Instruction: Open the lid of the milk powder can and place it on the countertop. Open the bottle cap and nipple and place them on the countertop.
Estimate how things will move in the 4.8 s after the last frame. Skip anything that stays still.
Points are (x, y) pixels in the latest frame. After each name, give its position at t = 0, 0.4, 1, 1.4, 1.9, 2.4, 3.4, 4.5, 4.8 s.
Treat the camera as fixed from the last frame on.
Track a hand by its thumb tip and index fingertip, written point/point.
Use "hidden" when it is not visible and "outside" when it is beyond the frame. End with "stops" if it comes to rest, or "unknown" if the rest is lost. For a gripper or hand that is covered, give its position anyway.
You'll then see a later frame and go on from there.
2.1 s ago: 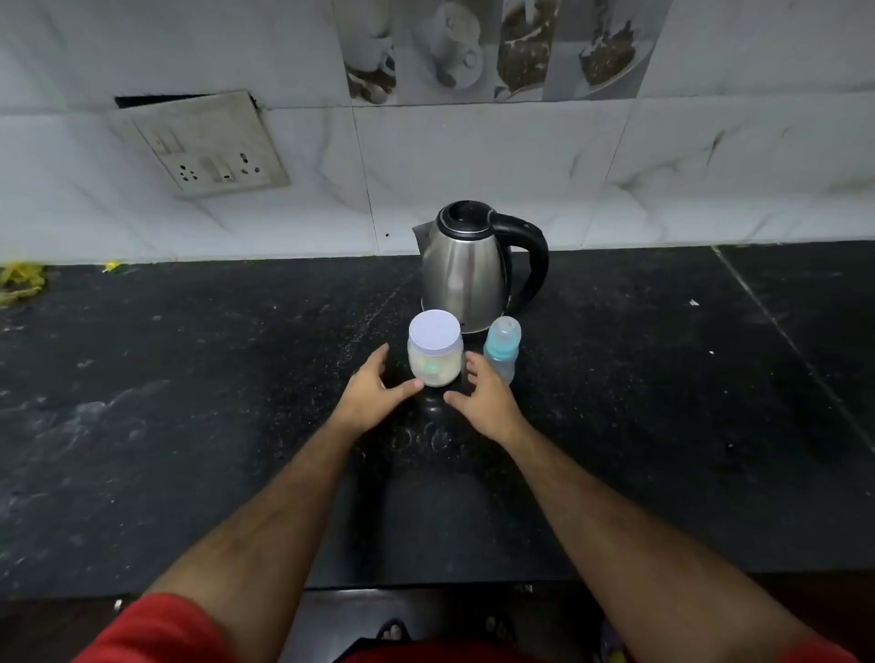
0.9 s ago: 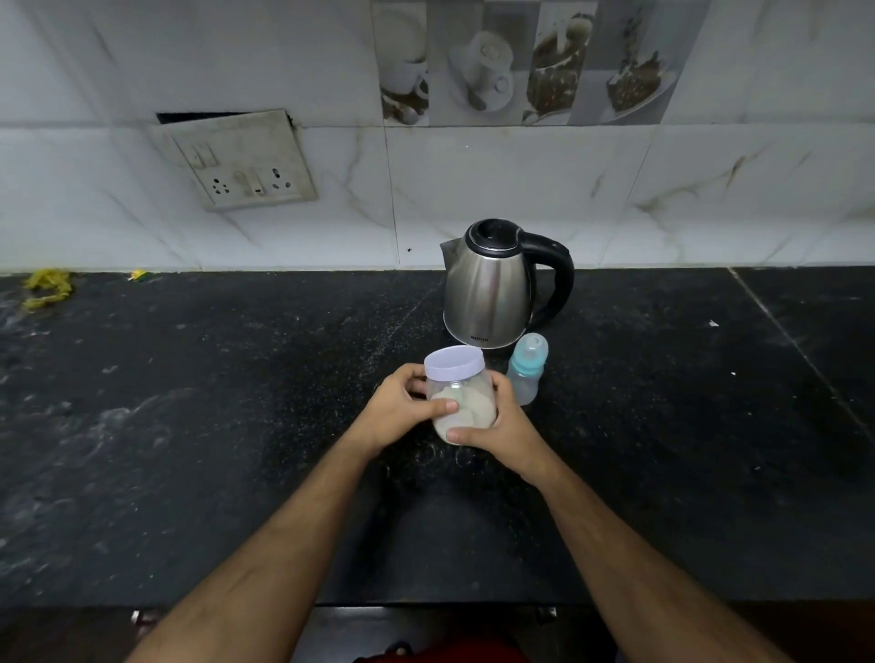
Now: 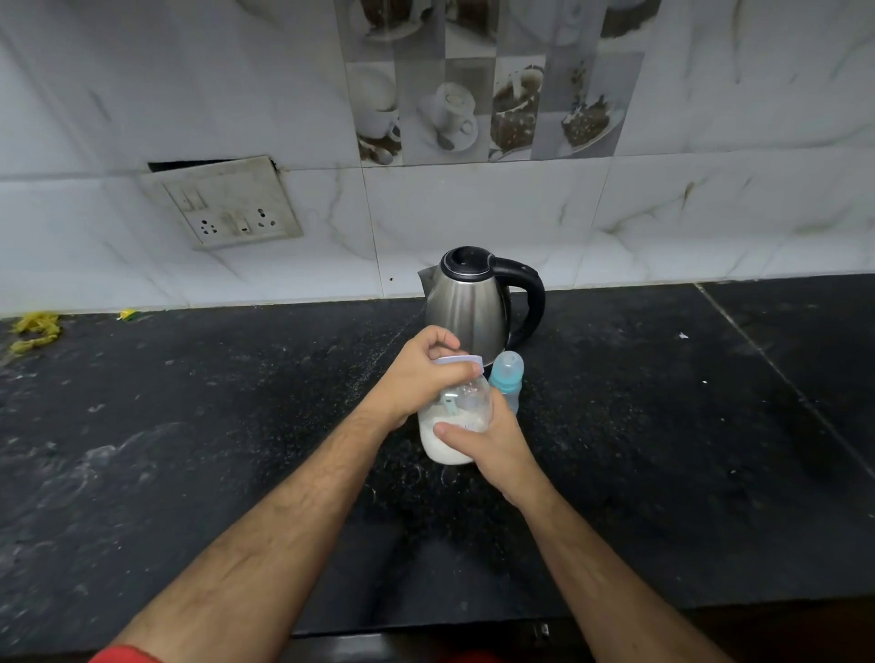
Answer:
clear jar of milk powder: (455, 418) (453, 421) (456, 436) (462, 433) (458, 437) (458, 429) (445, 426) (377, 406) (372, 405)
lavender round lid: (458, 361) (447, 367) (446, 384) (452, 387) (449, 395) (380, 386) (328, 420) stops
small mint green scoop: hidden hidden hidden hidden hidden (452, 416) (440, 416) (371, 399) (366, 398)
left hand: (479, 372)/(461, 353) (478, 372)/(452, 346) (471, 398)/(446, 346) (467, 411)/(439, 354) (473, 422)/(444, 366) (356, 365)/(388, 379) (331, 425)/(304, 424) (349, 419)/(354, 407) (343, 419)/(347, 405)
right hand: (437, 432)/(449, 392) (426, 439)/(457, 386) (433, 455)/(458, 404) (443, 453)/(466, 406) (441, 463)/(464, 410) (442, 464)/(465, 411) (432, 462)/(454, 414) (372, 440)/(389, 391) (371, 440)/(386, 391)

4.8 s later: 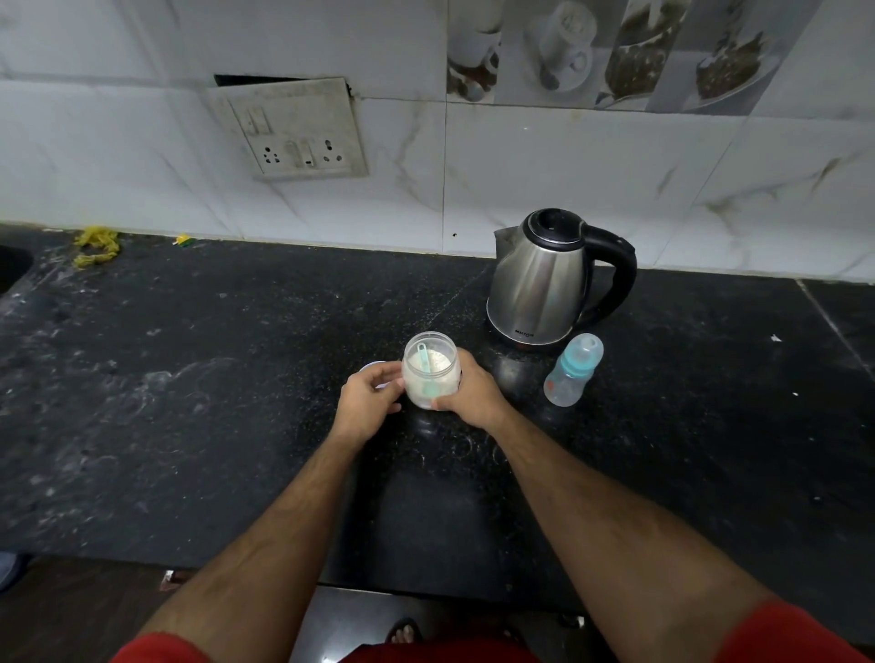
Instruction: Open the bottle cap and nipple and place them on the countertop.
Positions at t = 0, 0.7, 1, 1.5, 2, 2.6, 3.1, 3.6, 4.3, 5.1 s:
clear baby bottle: (566, 384) (566, 384) (566, 384) (568, 386) (567, 428) (559, 453) (559, 456) (612, 457) (660, 448) (597, 432)
clear dome bottle cap: (585, 349) (585, 349) (585, 349) (585, 350) (597, 381) (567, 387) (566, 387) (588, 362) (592, 390) (603, 395)
bottle nipple with teal ring: (577, 365) (577, 365) (577, 365) (579, 365) (588, 400) (569, 412) (571, 414) (625, 412) (678, 406) (603, 381)
left hand: (400, 381)/(405, 367) (483, 431)/(488, 424) (542, 397)/(536, 374) (559, 386)/(559, 355) (561, 401)/(560, 382) (565, 407)/(563, 379) (564, 407)/(559, 381) (592, 377)/(576, 350) (592, 409)/(582, 372) (593, 386)/(601, 375)
right hand: (428, 407)/(445, 357) (532, 428)/(537, 421) (581, 413)/(600, 395) (572, 405)/(577, 371) (555, 426)/(570, 395) (546, 445)/(550, 421) (544, 444)/(554, 421) (596, 442)/(618, 428) (646, 435)/(671, 418) (586, 420)/(584, 404)

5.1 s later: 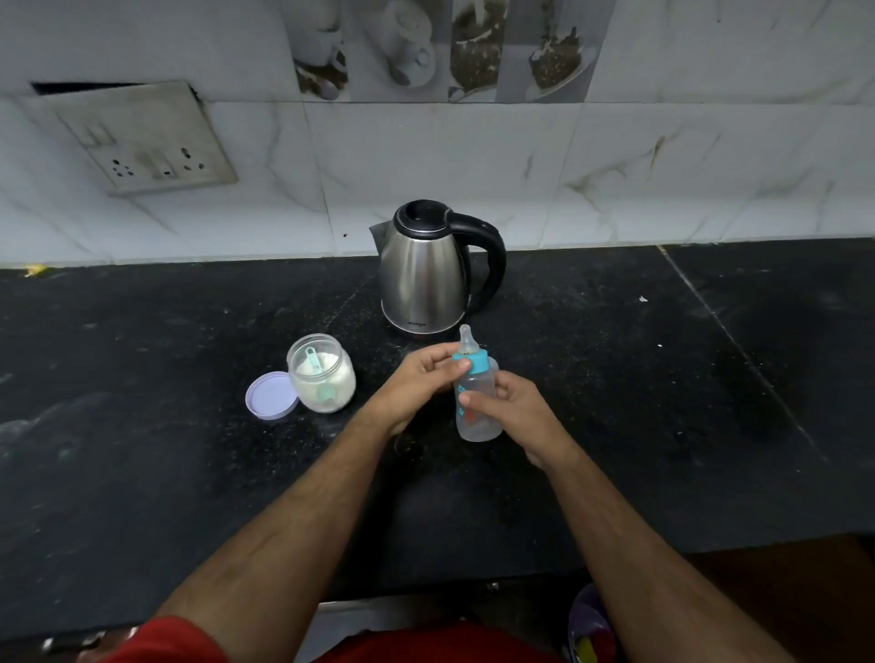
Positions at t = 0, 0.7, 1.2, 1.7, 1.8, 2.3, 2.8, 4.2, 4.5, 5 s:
clear baby bottle: (477, 406) (423, 410) (432, 398) (445, 393) (442, 394) (439, 409) (451, 403) (491, 390) stops
bottle nipple with teal ring: (470, 357) (406, 346) (414, 358) (434, 354) (427, 353) (431, 361) (442, 357) (433, 366) (437, 365) (441, 367)
left hand: (466, 363)/(476, 352) (438, 359)/(453, 364) (453, 356)/(450, 367) (442, 358)/(446, 350) (452, 357)/(443, 347) (426, 365)/(446, 348) (444, 359)/(458, 344) (449, 387)/(431, 363) (450, 385)/(432, 356) (448, 390)/(432, 352)
right hand: (461, 397)/(462, 381) (411, 403)/(398, 387) (410, 404)/(435, 396) (425, 399)/(454, 390) (423, 401)/(451, 391) (416, 410)/(437, 397) (431, 403)/(453, 391) (472, 405)/(495, 381) stops

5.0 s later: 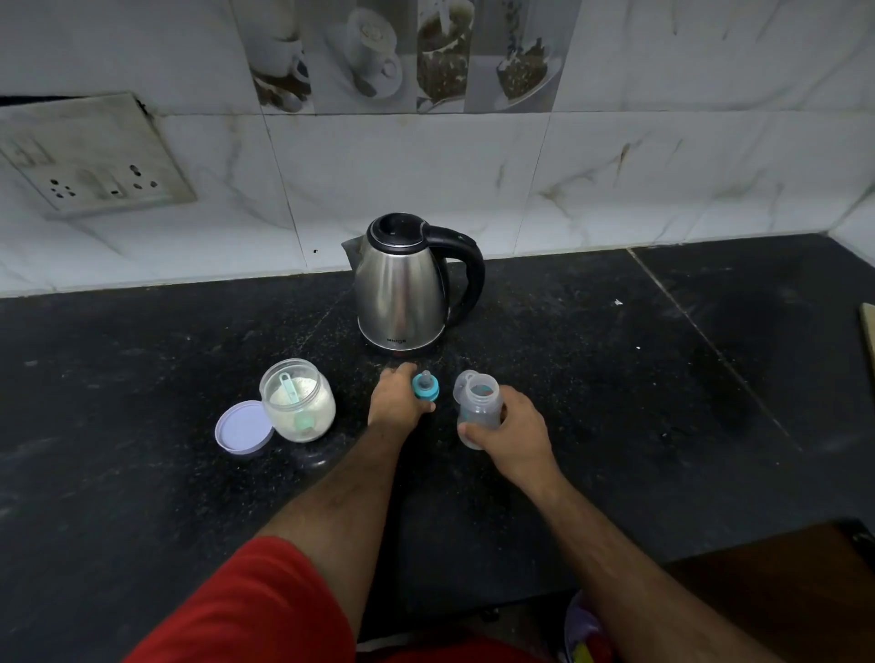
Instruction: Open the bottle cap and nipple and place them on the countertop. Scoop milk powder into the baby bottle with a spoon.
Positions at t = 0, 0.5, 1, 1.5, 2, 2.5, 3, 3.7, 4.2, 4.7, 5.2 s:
clear jar of milk powder: (298, 401) (298, 401) (298, 401) (298, 401) (298, 401) (298, 401) (300, 398) (318, 403) stops
clear baby bottle: (480, 410) (452, 420) (395, 431) (385, 433) stops
small mint green scoop: (290, 388) (290, 388) (290, 388) (290, 388) (290, 388) (290, 388) (290, 388) (307, 399) (319, 407) (322, 403) (326, 399)
left hand: (433, 407)/(414, 369) (412, 437)/(415, 415) (383, 447)/(386, 424) (379, 449)/(378, 427) (354, 443)/(357, 430) (302, 430)/(253, 418) (327, 416)/(277, 382) (339, 435)/(305, 369) stops
right hand: (461, 429)/(480, 397) (441, 437)/(456, 400) (393, 451)/(403, 413) (390, 452)/(393, 407) (426, 423)/(423, 400) (397, 366)/(387, 361) (332, 369)/(320, 373) (325, 381)/(328, 381) (330, 382)/(329, 383) (336, 382)/(334, 385) (339, 395)/(338, 395)

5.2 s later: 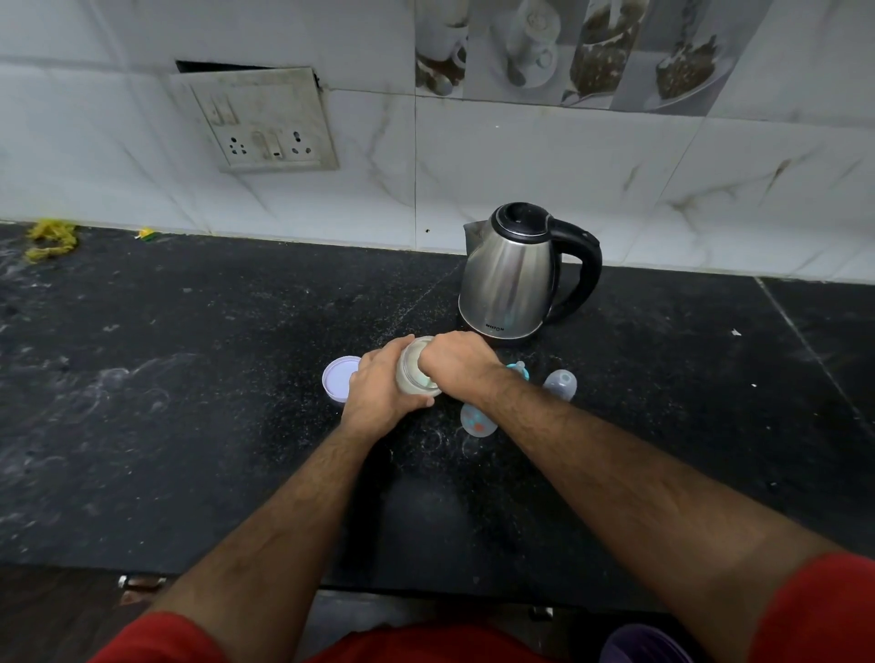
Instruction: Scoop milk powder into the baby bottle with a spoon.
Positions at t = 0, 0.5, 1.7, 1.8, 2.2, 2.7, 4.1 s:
small mint green scoop: (427, 367) (433, 364) (440, 353) (442, 350) (473, 346) (507, 381) (503, 388)
left hand: (434, 405)/(411, 336) (433, 402)/(406, 335) (435, 398)/(406, 337) (436, 395)/(407, 338) (434, 393)/(385, 338) (469, 432)/(452, 401) (492, 420)/(479, 382)
right hand: (441, 366)/(439, 366) (452, 353)/(443, 362) (466, 351)/(462, 358) (469, 346)/(464, 353) (502, 349)/(498, 354) (539, 380)/(531, 383) (528, 404)/(522, 389)

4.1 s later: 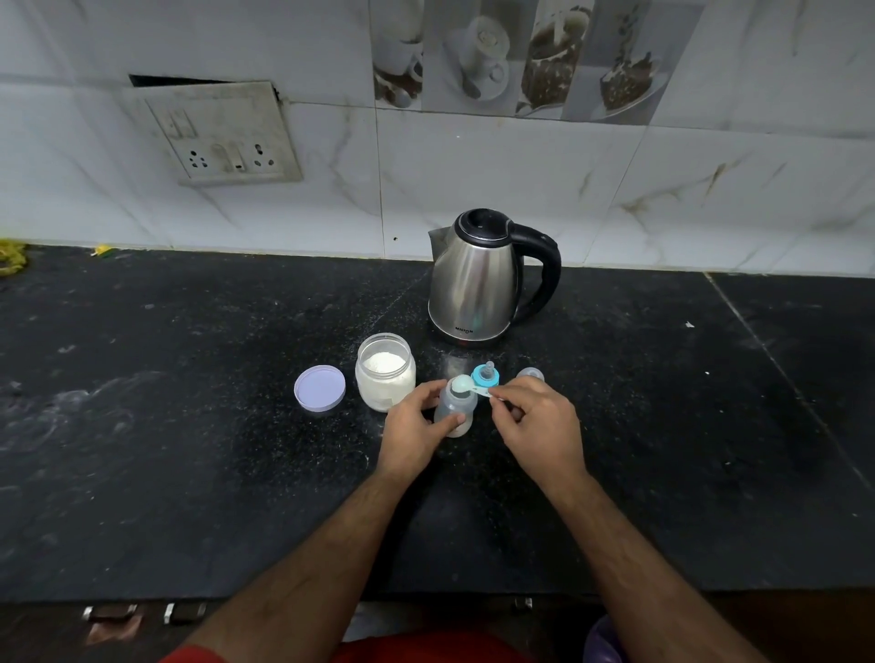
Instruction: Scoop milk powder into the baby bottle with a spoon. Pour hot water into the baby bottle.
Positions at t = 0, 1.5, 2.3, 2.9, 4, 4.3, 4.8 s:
clear jar of milk powder: (386, 372) (385, 372) (380, 375) (382, 372) (353, 369) stops
small mint green scoop: (472, 387) (408, 337) (394, 351) (386, 361) (356, 358) stops
left hand: (464, 419)/(450, 383) (387, 394)/(356, 372) (391, 393)/(362, 358) (388, 393)/(360, 359) (366, 412)/(357, 400) (459, 433)/(429, 389) (476, 413)/(454, 377)
right hand: (496, 401)/(490, 387) (431, 324)/(421, 328) (386, 354)/(385, 364) (424, 344)/(410, 341) (438, 344)/(425, 332) (502, 332)/(496, 327) (540, 296)/(573, 268)

